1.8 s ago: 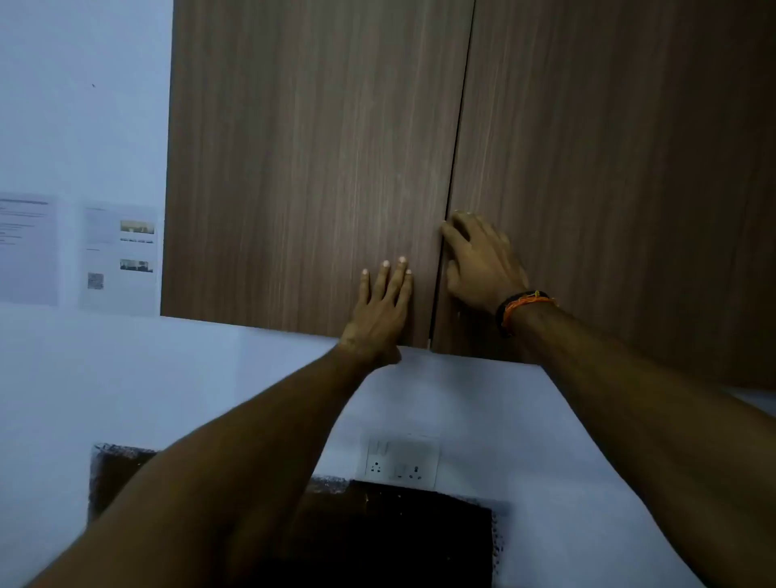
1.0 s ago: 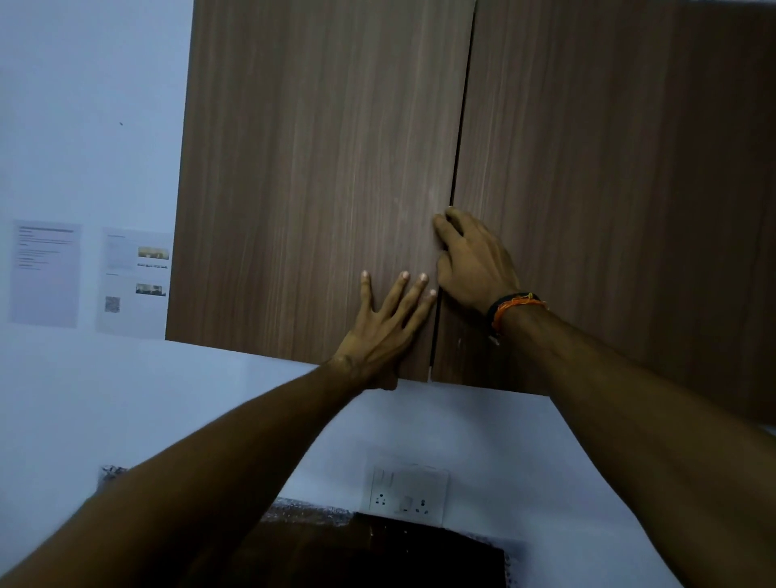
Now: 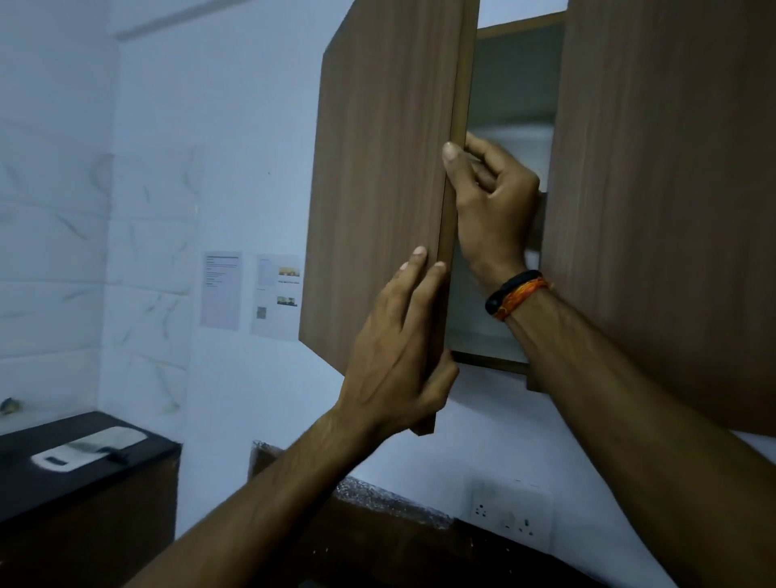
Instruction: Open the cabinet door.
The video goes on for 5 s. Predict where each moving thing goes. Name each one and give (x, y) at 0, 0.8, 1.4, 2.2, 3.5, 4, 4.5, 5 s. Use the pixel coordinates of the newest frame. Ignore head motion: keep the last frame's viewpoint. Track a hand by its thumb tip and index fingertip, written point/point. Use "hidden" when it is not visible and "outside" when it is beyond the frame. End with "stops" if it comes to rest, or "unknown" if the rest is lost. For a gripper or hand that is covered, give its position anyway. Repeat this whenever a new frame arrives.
wooden cabinet door: (378, 194) (204, 148) (161, 154) (161, 164) (307, 247) (307, 247) hidden hidden
wooden cabinet door: (664, 206) hidden hidden hidden (732, 197) (716, 203) outside outside
left hand: (455, 347)/(437, 263) (127, 309)/(98, 231) (48, 313)/(33, 239) (180, 327)/(170, 265) (552, 336)/(543, 315) (542, 316)/(565, 330) (670, 345)/(717, 331) outside
right hand: (453, 148)/(465, 138) (126, 141)/(183, 92) (114, 229)/(117, 165) (234, 248)/(228, 196) (574, 290)/(587, 231) (539, 262)/(615, 209) (657, 255)/(775, 157) outside

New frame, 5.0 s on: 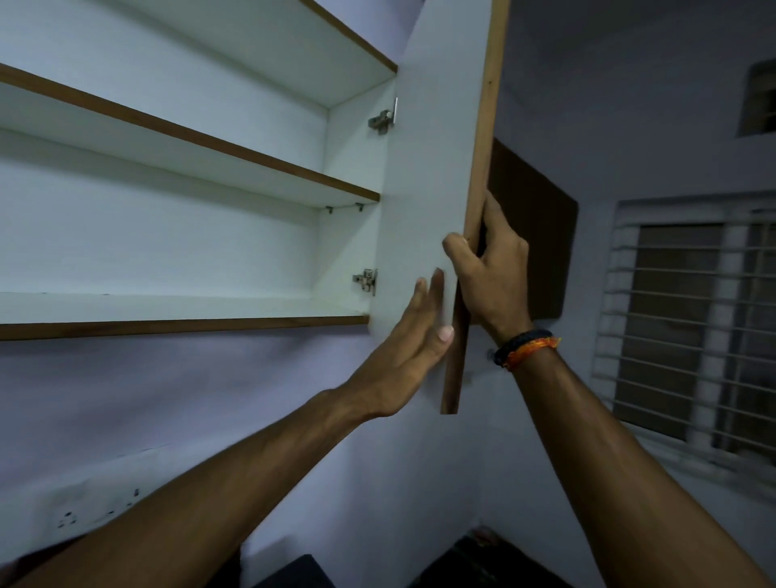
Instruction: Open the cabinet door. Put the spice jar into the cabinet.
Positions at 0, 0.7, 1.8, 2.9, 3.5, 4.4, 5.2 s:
wooden cabinet door: (439, 194) (489, 202) (491, 210) hidden hidden hidden hidden
left hand: (452, 324)/(437, 271) (515, 357)/(535, 305) (431, 374)/(448, 318) outside/(69, 569) outside outside outside
right hand: (453, 233)/(473, 186) (572, 255)/(603, 231) (491, 296)/(494, 253) (158, 574)/(149, 531) outside outside outside

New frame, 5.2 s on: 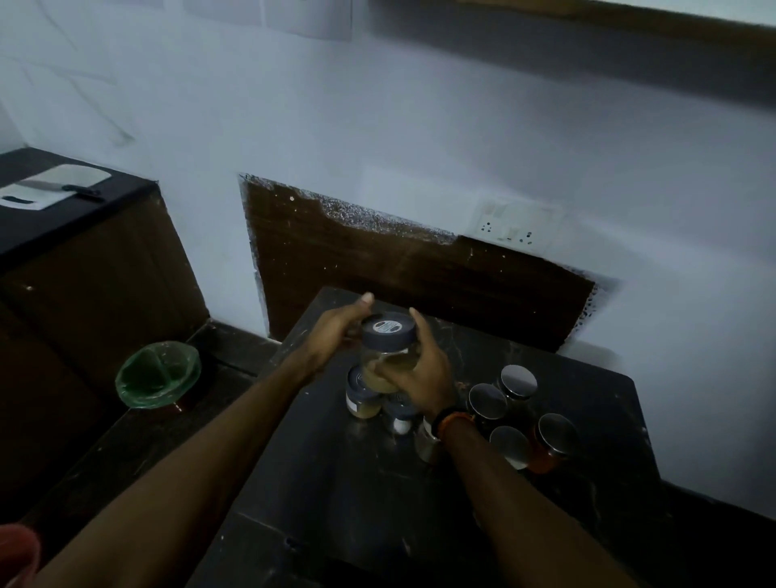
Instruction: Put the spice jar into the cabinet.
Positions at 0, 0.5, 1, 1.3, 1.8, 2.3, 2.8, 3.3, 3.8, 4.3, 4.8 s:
grey-lidded garam masala jar: (387, 352) (432, 290) (458, 246) (474, 199) outside outside outside outside outside outside outside
left hand: (370, 296)/(379, 316) (404, 293)/(421, 294) (438, 269)/(431, 236) (457, 228)/(446, 188) (510, 32)/outside (516, 5)/outside outside outside outside outside outside
right hand: (372, 365)/(411, 308) (435, 294)/(459, 253) (481, 220)/(481, 213) (498, 169)/(489, 168) outside outside outside outside outside outside outside

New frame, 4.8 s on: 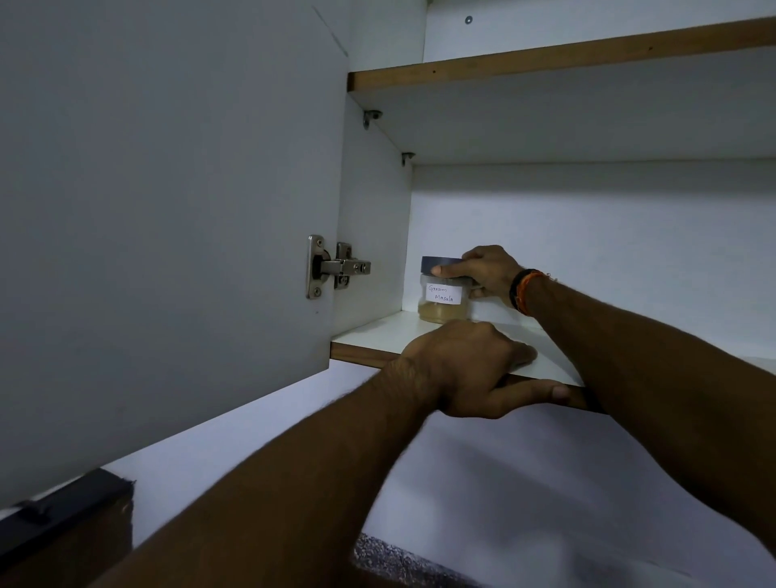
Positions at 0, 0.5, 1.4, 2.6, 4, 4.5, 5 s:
left hand: (553, 377)/(525, 354) (557, 378)/(523, 358) (546, 483)/(534, 379) outside outside (697, 540)/(687, 513) (708, 322)/(704, 338)
right hand: (436, 272)/(454, 275) (488, 262)/(505, 259) outside outside outside outside/(722, 489) outside/(735, 311)

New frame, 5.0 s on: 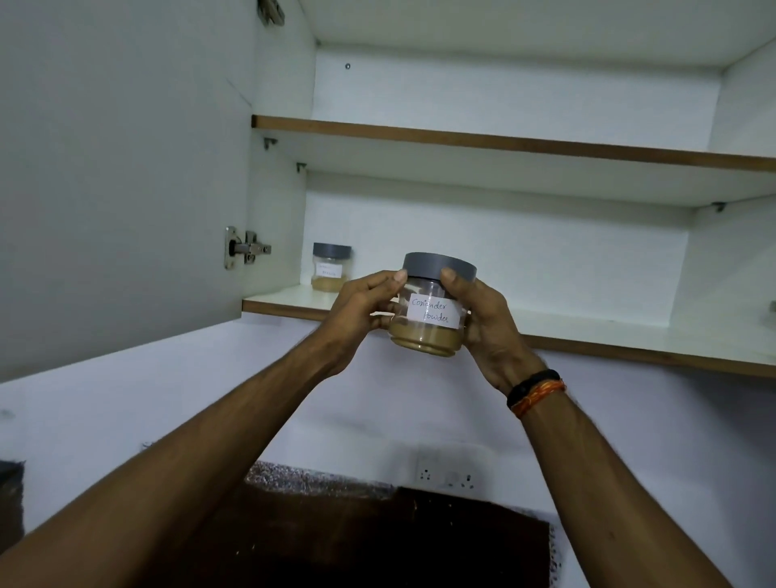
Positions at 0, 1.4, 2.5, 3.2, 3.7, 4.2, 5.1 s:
grey-lidded coriander powder jar: (433, 304) (380, 263) (370, 271) stops
left hand: (402, 273)/(417, 283) (376, 316)/(379, 298) (374, 315)/(360, 311) (372, 317)/(362, 310) (375, 314)/(375, 302) (376, 377)/(383, 331) outside
right hand: (442, 276)/(429, 271) (379, 255)/(389, 243) (373, 265)/(378, 253) (390, 252)/(404, 249) (383, 277)/(385, 278) (384, 406)/(385, 407) outside

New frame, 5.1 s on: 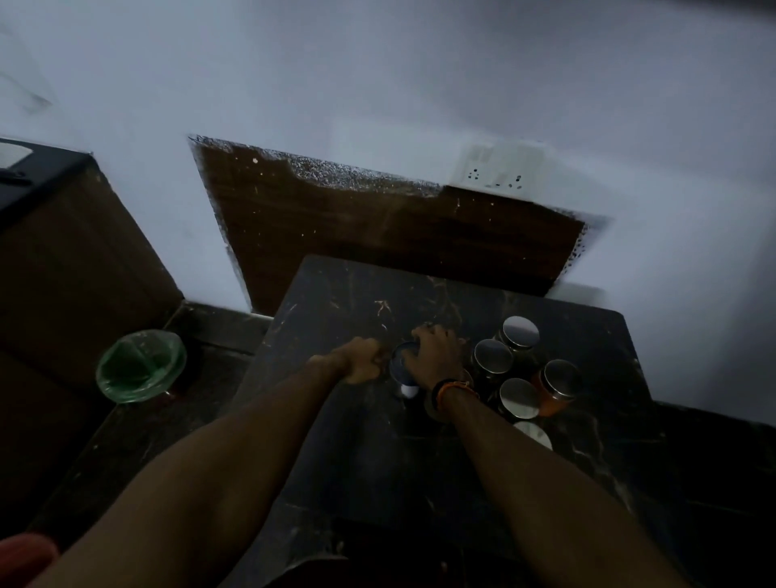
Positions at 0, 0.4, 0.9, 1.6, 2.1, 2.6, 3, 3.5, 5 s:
grey-lidded black pepper jar: (406, 370) (402, 365) (409, 346) (436, 292) (456, 275) (463, 266) (492, 184) outside outside
left hand: (376, 368)/(380, 365) (372, 370)/(378, 367) (364, 348)/(373, 349) (412, 301)/(426, 290) (445, 301)/(437, 260) (452, 299)/(439, 236) (470, 225)/(456, 152) (549, 9)/outside outside
right hand: (409, 352)/(414, 337) (381, 373)/(418, 335) (393, 356)/(414, 316) (458, 283)/(450, 256) (471, 252)/(472, 232) (486, 234)/(472, 221) (511, 149)/(498, 143) outside outside

